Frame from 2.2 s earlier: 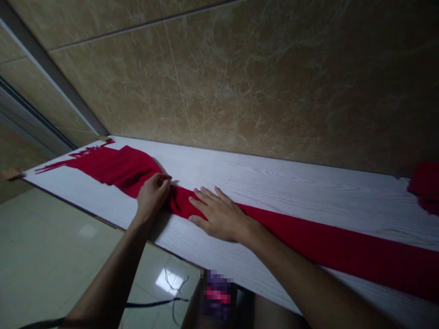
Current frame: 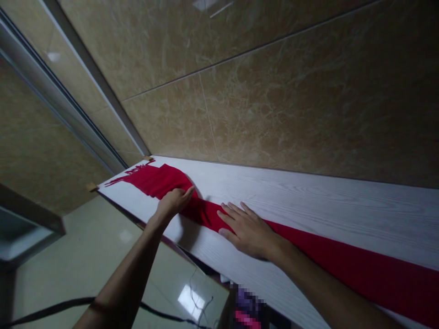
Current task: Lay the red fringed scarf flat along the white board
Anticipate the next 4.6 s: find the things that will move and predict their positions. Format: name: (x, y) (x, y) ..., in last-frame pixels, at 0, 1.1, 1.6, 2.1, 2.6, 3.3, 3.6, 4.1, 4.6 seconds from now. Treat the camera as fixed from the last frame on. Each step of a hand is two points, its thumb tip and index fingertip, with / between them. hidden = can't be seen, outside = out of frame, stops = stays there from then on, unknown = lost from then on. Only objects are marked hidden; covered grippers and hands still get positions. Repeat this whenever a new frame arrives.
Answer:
left hand: (194, 190)/(186, 204) (180, 191)/(180, 192) unknown
right hand: (219, 230)/(217, 213) (220, 230)/(217, 213) (220, 231)/(218, 212) (220, 231)/(217, 213) (223, 230)/(219, 213) (225, 230)/(220, 212) (224, 231)/(221, 212) (226, 232)/(224, 212) (210, 219)/(215, 203)

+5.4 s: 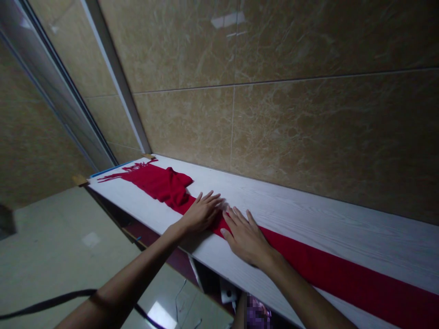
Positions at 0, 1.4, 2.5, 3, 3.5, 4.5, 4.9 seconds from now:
red fringed scarf: (219, 225) hidden (224, 226) (221, 224) (227, 226) stops
right hand: (222, 228)/(223, 210) (239, 243)/(236, 222) stops

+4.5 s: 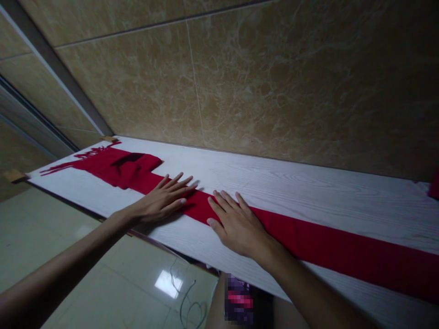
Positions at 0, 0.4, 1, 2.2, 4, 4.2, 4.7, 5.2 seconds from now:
red fringed scarf: (202, 207) (203, 207) (201, 206) (208, 210) (225, 211) (228, 210) stops
left hand: (187, 201)/(197, 186) (183, 192)/(191, 180) (168, 182)/(174, 172) (205, 212)/(212, 191) (205, 212)/(213, 192) (206, 212)/(212, 192) (242, 210)/(241, 201) (239, 218)/(221, 213)

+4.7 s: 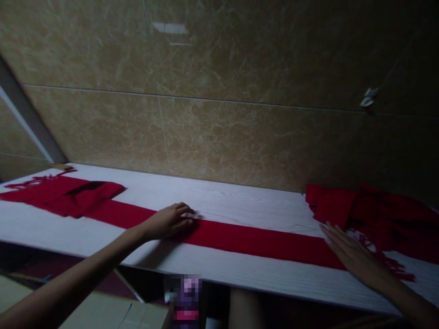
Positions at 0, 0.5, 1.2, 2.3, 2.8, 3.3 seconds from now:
red fringed scarf: (195, 232) (193, 233) (209, 224) (236, 238) (236, 238) (223, 234)
left hand: (193, 221)/(195, 216) (190, 227)/(177, 227) (236, 203)/(219, 207) (291, 209)/(285, 209) (150, 195)/(148, 197) (107, 222)/(115, 213)
right hand: (323, 242)/(315, 227) (331, 257)/(319, 244) (334, 257)/(320, 244) (347, 257)/(336, 233) (337, 231)/(329, 212) (278, 227)/(271, 217)

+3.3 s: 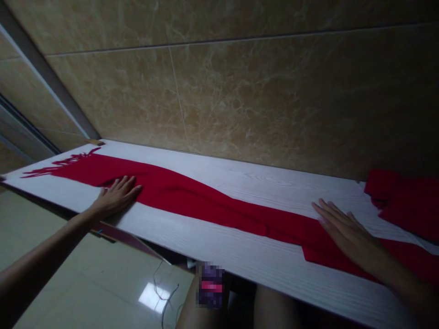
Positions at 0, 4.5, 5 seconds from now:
red fringed scarf: (244, 217) (227, 215) (225, 216)
left hand: (132, 196)/(139, 188) (166, 181)/(174, 173) (177, 187)/(181, 186)
right hand: (320, 222)/(309, 208) (296, 242)/(290, 241) (275, 236)/(275, 233)

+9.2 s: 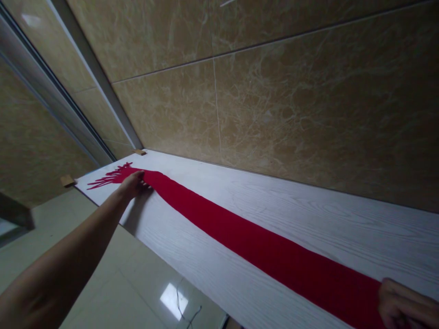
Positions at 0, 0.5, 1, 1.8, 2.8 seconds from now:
red fringed scarf: (254, 244) (266, 252) (272, 253) (296, 270) (297, 269)

